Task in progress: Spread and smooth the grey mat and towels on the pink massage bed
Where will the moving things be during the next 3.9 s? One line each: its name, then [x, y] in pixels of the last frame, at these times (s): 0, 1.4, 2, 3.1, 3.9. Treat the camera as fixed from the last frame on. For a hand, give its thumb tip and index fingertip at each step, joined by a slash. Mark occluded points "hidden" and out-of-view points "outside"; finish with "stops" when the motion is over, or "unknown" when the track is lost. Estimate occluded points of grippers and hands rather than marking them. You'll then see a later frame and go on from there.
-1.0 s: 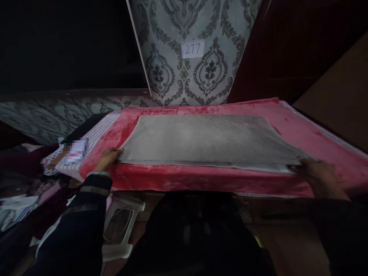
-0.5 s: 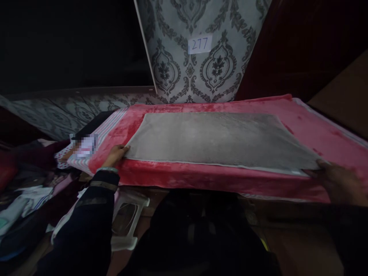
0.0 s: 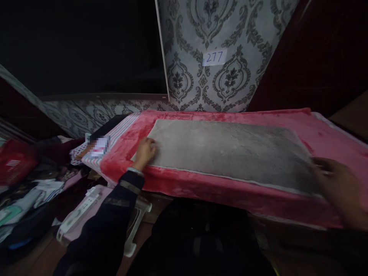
grey plush mat: [221, 150] [216, 147] [211, 147] [205, 145] [206, 145]
left hand: [155, 149]/[156, 146] [191, 165]/[193, 167] [189, 169]/[189, 170] [258, 174]/[263, 178] [259, 174]/[264, 179]
right hand: [290, 164]/[287, 160] [238, 175]/[233, 174] [244, 176]/[239, 177] [319, 186]/[306, 182] [332, 187]/[318, 182]

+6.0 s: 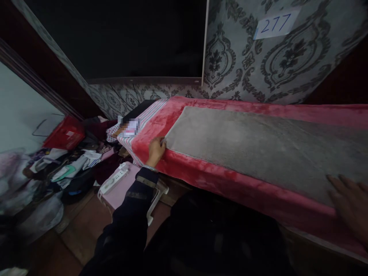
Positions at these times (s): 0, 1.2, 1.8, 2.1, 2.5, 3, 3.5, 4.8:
grey plush mat: [259, 147] [263, 146] [263, 142] [255, 140] [250, 134] [250, 137] [249, 139] [271, 147]
left hand: [163, 142]/[164, 138] [180, 137]/[178, 130] [193, 149]/[188, 137] [185, 151]/[183, 142] [176, 115]/[176, 117] [183, 109]/[183, 109] [197, 118]/[196, 111] [192, 119]/[189, 114]

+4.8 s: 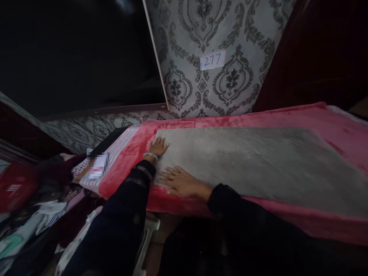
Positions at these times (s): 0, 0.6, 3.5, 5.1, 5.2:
grey plush mat: [241, 159] [240, 166] [238, 157] [231, 146] [233, 145]
left hand: [167, 144]/[164, 139] [174, 166]/[170, 155] [181, 152]/[178, 148] [225, 144]/[223, 136] [225, 145]/[223, 136]
right hand: [166, 195]/[158, 184] [211, 185]/[203, 171] [308, 164]/[307, 153] unknown

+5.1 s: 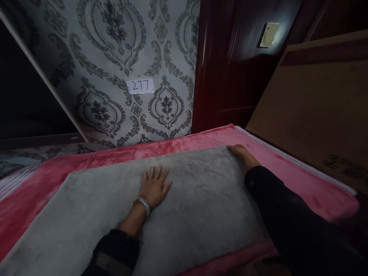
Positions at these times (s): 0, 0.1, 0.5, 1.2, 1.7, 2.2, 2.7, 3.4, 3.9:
grey plush mat: [164, 201] [165, 200] [168, 196] [168, 197] [165, 209] stops
left hand: [169, 182]/[167, 170] [169, 182]/[167, 170] [169, 183]/[168, 170] [169, 183]/[167, 170] [151, 176]/[143, 168] [175, 178]/[171, 167] [148, 171]/[144, 162] [114, 179]/[112, 170] [120, 183]/[118, 173]

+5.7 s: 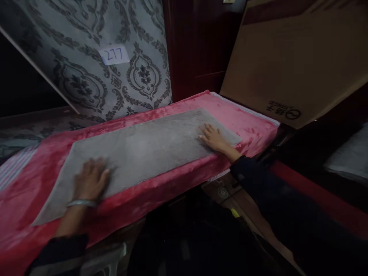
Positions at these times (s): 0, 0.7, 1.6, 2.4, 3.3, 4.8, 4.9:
left hand: [109, 169]/[105, 161] [92, 194]/[87, 188] [142, 183]/[147, 174] [121, 194]/[123, 191] [100, 183]/[90, 178] [105, 194]/[90, 189] [103, 195]/[88, 192]
right hand: [201, 137]/[200, 128] [207, 145]/[207, 137] [164, 164]/[160, 158] [141, 189]/[133, 183] [141, 191]/[134, 184] [137, 180]/[128, 173] [129, 171]/[122, 163]

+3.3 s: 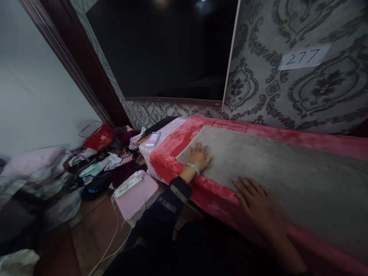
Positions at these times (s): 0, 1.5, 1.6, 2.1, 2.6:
left hand: [210, 158]/[206, 149] [209, 167]/[201, 155] [207, 167]/[200, 156] [219, 148]/[215, 139] [214, 139]/[210, 132]
right hand: [238, 194]/[232, 181] [245, 183]/[238, 169] [243, 169]/[237, 157] [223, 175]/[219, 163] [223, 175]/[219, 163]

